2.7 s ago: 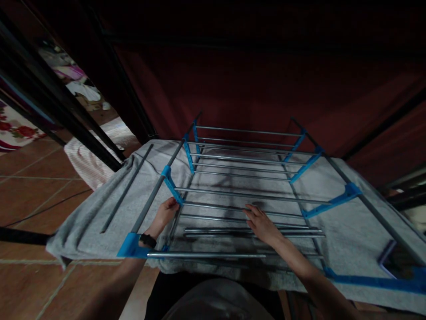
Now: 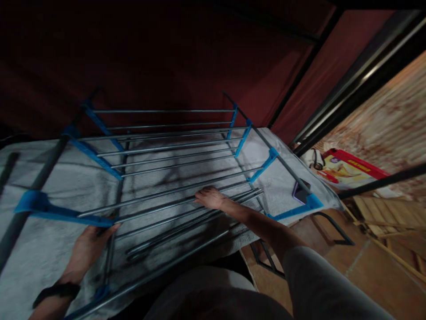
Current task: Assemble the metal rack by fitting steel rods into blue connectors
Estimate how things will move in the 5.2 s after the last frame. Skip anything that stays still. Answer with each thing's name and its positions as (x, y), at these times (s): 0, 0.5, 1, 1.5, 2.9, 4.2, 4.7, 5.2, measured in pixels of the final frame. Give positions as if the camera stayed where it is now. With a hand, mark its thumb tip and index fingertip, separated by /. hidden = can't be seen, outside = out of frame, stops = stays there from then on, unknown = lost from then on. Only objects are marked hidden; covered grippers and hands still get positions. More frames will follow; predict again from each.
metal rack with blue connectors: (190, 173) (189, 178) (188, 180) (188, 180) (189, 177) (189, 175) (185, 181) (185, 181)
left hand: (124, 223)/(118, 222) (124, 223)/(122, 218) (124, 224)/(123, 217) stops
right hand: (197, 201)/(201, 198) (200, 201)/(204, 200) (201, 201)/(205, 200) (202, 201)/(206, 200) (255, 189)/(252, 186) (257, 184)/(253, 179) (239, 206)/(233, 200) (230, 209)/(228, 206)

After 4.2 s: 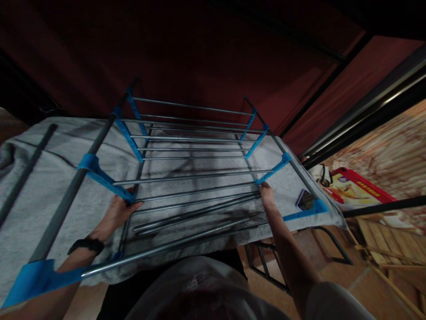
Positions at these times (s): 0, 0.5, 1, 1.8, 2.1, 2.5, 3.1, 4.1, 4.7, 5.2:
metal rack with blue connectors: (198, 169) (199, 170) (199, 170) (199, 170) (199, 177) (199, 177) (200, 178) hidden (197, 171) (197, 171)
steel rod: (203, 211) (203, 211) (204, 209) (210, 200) (210, 194) (209, 188) (212, 185) (213, 166) (215, 164) (215, 162)
right hand: (260, 187)/(256, 183) (240, 206)/(235, 199) (232, 207)/(230, 204) (246, 204)/(243, 197) (248, 199)/(246, 192) (245, 193)/(245, 186) (247, 189)/(247, 183) (242, 170)/(239, 168) stops

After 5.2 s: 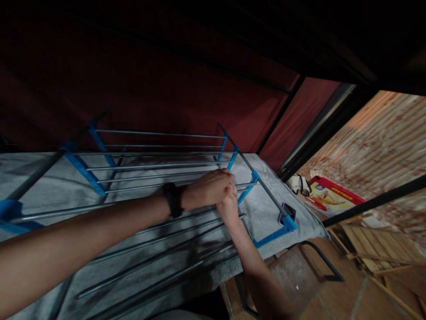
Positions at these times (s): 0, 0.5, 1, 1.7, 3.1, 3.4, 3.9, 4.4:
steel rod: (160, 197) (164, 193) (163, 195) (165, 194) (163, 192) (163, 192) (175, 193) (179, 196)
left hand: (228, 189)/(236, 186) (230, 201)/(230, 191) (249, 186)/(248, 189) (248, 184)/(247, 187) (247, 186)/(249, 183) (247, 186)/(248, 184) (236, 192)/(239, 183) (13, 152)/(22, 137)
right hand: (215, 193)/(210, 191) (213, 196)/(205, 190) (252, 201)/(254, 194) (248, 191)/(252, 180) (246, 192)/(252, 179) (244, 192)/(251, 180) (243, 194)/(250, 183) (223, 217)/(223, 205)

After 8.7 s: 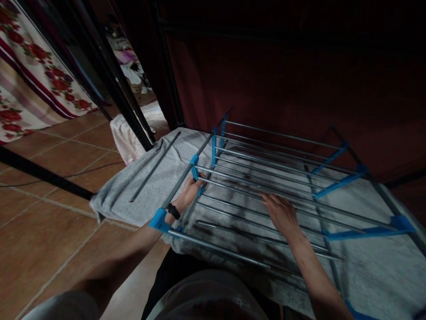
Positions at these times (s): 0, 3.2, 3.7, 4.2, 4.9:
steel rod: (272, 199) (268, 200) (268, 200) (268, 200) (264, 204)
left hand: (205, 180)/(205, 179) (198, 191)/(197, 189) (197, 191)/(198, 189) (201, 194)/(201, 190) (202, 194)/(202, 191)

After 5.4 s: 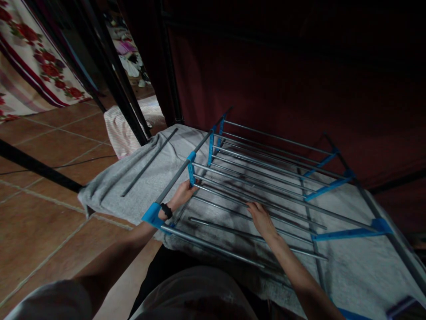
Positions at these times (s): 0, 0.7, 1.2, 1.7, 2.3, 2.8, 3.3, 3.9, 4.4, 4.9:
steel rod: (256, 204) (246, 195) (246, 194) (247, 196) (247, 196) (246, 196) (254, 200) (255, 200) (256, 200) (251, 197)
left hand: (201, 186)/(199, 186) (200, 185)/(197, 183) (191, 188)/(189, 188) (200, 194)/(213, 189) (199, 189)/(210, 185) (200, 189)/(212, 186) (200, 193)/(210, 191) (199, 186)/(197, 183) (200, 188)/(198, 183) (202, 186)/(199, 184)

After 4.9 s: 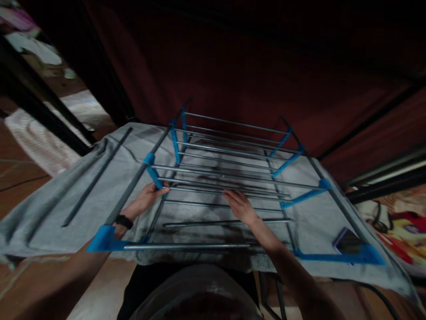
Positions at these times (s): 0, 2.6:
left hand: (170, 189)/(168, 188) (227, 222)/(239, 211)
right hand: (231, 203)/(222, 197) (291, 203)/(292, 199)

